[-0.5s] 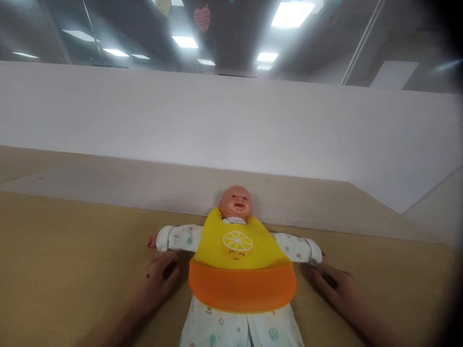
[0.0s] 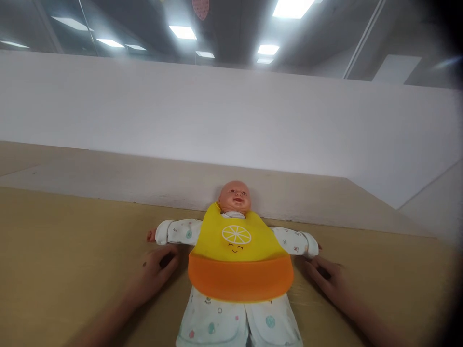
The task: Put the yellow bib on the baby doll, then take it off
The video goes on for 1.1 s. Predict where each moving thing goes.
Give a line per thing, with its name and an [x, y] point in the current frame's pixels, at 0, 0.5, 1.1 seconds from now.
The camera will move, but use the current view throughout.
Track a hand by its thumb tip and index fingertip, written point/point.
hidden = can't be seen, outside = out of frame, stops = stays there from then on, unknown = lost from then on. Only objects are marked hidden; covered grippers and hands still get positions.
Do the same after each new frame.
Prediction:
right hand: [307, 264]/[318, 279] [289, 219]/[286, 222] [252, 190]/[240, 198]

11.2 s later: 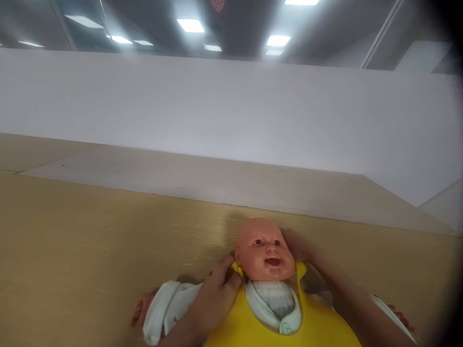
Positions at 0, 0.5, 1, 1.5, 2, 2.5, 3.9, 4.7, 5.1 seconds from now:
left hand: [236, 274]/[242, 263] [236, 273]/[242, 264] [235, 273]/[240, 267] [230, 268]/[234, 265] [233, 263]/[236, 263] [237, 275]/[241, 266] [248, 281]/[251, 279] [248, 285]/[247, 274] [249, 289]/[252, 271]

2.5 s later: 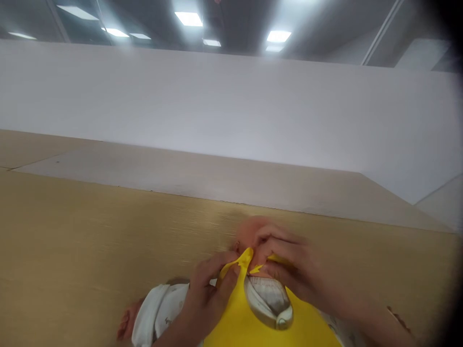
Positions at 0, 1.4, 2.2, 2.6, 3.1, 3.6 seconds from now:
yellow bib with orange pocket: [268, 335] [272, 335] [275, 337] stops
left hand: [233, 272]/[237, 263] [244, 278]/[247, 276] [244, 282]/[244, 271] [245, 286]/[248, 268] [244, 282]/[248, 263] [245, 286]/[253, 274]
right hand: [265, 263]/[263, 270] [278, 282]/[260, 264] [269, 283]/[254, 282] [265, 273]/[250, 269] [275, 277]/[257, 261] [269, 273]/[258, 270]

